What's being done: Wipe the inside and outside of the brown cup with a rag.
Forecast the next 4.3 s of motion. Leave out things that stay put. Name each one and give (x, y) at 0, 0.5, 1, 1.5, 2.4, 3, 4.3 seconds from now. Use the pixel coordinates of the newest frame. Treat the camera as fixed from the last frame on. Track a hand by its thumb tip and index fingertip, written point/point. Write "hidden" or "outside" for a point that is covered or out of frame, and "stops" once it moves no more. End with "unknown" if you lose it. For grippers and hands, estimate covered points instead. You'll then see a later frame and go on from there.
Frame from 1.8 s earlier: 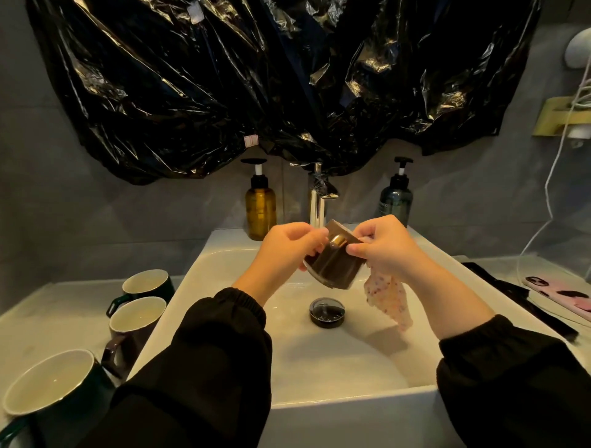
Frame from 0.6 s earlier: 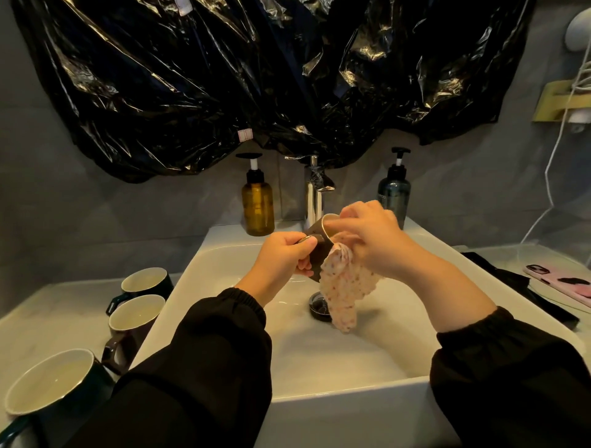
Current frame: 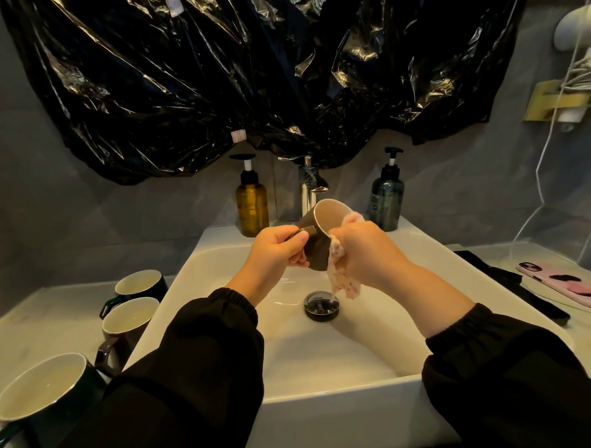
brown mug: (324, 231) (310, 218) (323, 237) (329, 228) (347, 265) (328, 245) (328, 247)
pink dotted rag: (343, 268) (344, 258) (354, 288) (338, 261) (367, 262) (358, 268) (355, 270)
left hand: (304, 230)/(309, 250) (302, 229)/(310, 246) (312, 240)/(316, 257) (321, 244)/(322, 261) (331, 258)/(323, 277) (312, 240)/(315, 259) (327, 252)/(326, 269)
right hand: (337, 258)/(331, 256) (334, 260)/(314, 230) (341, 229)/(332, 221) (326, 236)/(325, 235) (360, 244)/(357, 251) (340, 258)/(338, 253) (348, 210)/(326, 239)

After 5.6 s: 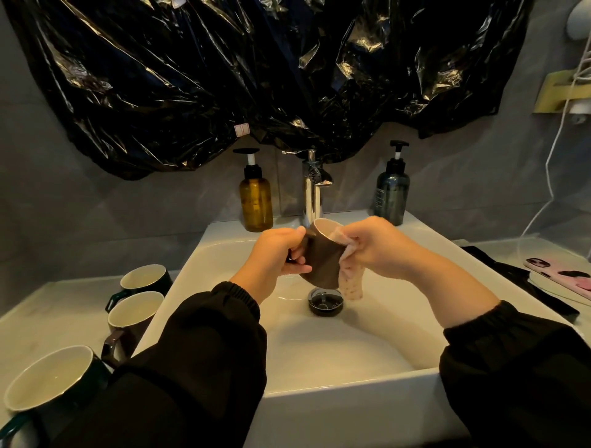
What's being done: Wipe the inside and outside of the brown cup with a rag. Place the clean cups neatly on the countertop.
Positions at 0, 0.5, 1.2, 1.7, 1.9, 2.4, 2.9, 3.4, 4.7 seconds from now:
brown mug: (324, 252) (324, 244) (321, 221) (314, 210) (306, 208) (302, 212) (290, 218) (250, 225) outside
pink dotted rag: (350, 266) (331, 216) (332, 202) (349, 241) (320, 254) (325, 251) (318, 260) (301, 274) outside
left hand: (303, 228)/(301, 248) (285, 221)/(288, 235) (281, 211)/(288, 224) (265, 213)/(274, 218) (261, 214)/(266, 223) (278, 211)/(288, 237) (250, 221)/(252, 254) (199, 234)/(204, 273) outside
right hand: (343, 257)/(335, 257) (333, 208)/(335, 203) (337, 196)/(334, 173) (352, 197)/(332, 200) (328, 224)/(298, 229) (331, 230)/(314, 218) (319, 238)/(299, 237) (293, 248)/(276, 250) (44, 420)/(34, 363)

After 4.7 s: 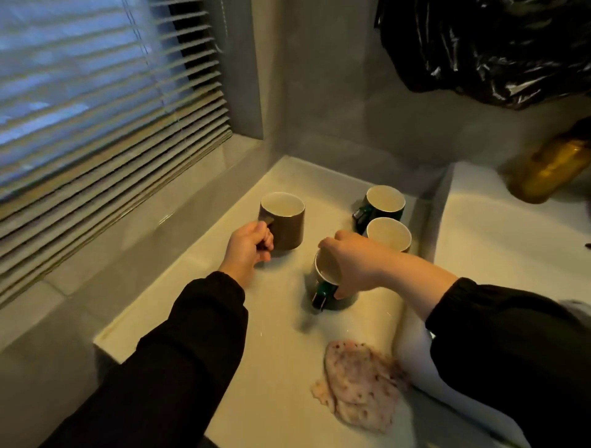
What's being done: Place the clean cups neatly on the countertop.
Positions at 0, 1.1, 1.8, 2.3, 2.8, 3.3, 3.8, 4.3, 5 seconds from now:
brown mug: (283, 220) (292, 156) (293, 160) (293, 154) (293, 151) stops
dark green mug: (329, 275) (320, 174) (320, 168) (322, 166) (323, 163) (326, 158) stops
dark green mug: (381, 205) (381, 205) (381, 205) (381, 205) (381, 205) (381, 205) (372, 191) (368, 168) (365, 153)
dark brown mug: (389, 236) (389, 236) (389, 236) (389, 236) (389, 236) (389, 236) (383, 228) (398, 189) (399, 184)
left hand: (262, 224)/(267, 238) (280, 170)/(282, 172) (281, 171)/(281, 175) (286, 167)/(288, 174) (284, 164)/(282, 161) (369, 195)/(379, 170) (378, 203)/(388, 176) (375, 180)/(375, 159) (370, 170)/(367, 150)
right hand: (334, 294)/(320, 245) (326, 181)/(322, 155) (328, 177)/(316, 149) (331, 175)/(322, 147) (334, 172)/(326, 143) (375, 213)/(399, 207) (372, 233)/(399, 217) (388, 195)/(406, 178) (389, 191)/(408, 172)

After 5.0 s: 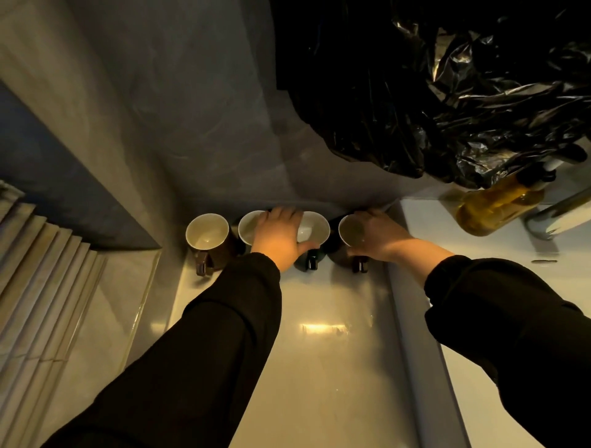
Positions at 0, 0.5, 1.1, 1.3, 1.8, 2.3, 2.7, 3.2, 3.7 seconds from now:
dark green mug: (249, 229) (263, 237) (261, 239) (260, 238) (254, 232) (254, 232) (254, 232) (247, 237) (246, 237)
dark green mug: (312, 237) (301, 237) (301, 240) (301, 240) (310, 239) (313, 238) (293, 230) stops
dark brown mug: (352, 240) (364, 228) (364, 228) (364, 228) (352, 240) (351, 239) (362, 228) stops
left hand: (317, 238)/(301, 207) (272, 242)/(261, 206) (270, 244)/(264, 205) (270, 245)/(265, 208) (317, 247)/(311, 208) (320, 243)/(312, 208) (239, 231)/(229, 200) (221, 252)/(211, 210) (225, 249)/(211, 213)
right hand: (344, 253)/(352, 214) (298, 252)/(309, 212) (301, 253)/(308, 214) (301, 253)/(309, 214) (344, 241)/(354, 212) (344, 252)/(355, 218) (291, 236)/(299, 205) (250, 248)/(262, 215) (251, 249)/(260, 215)

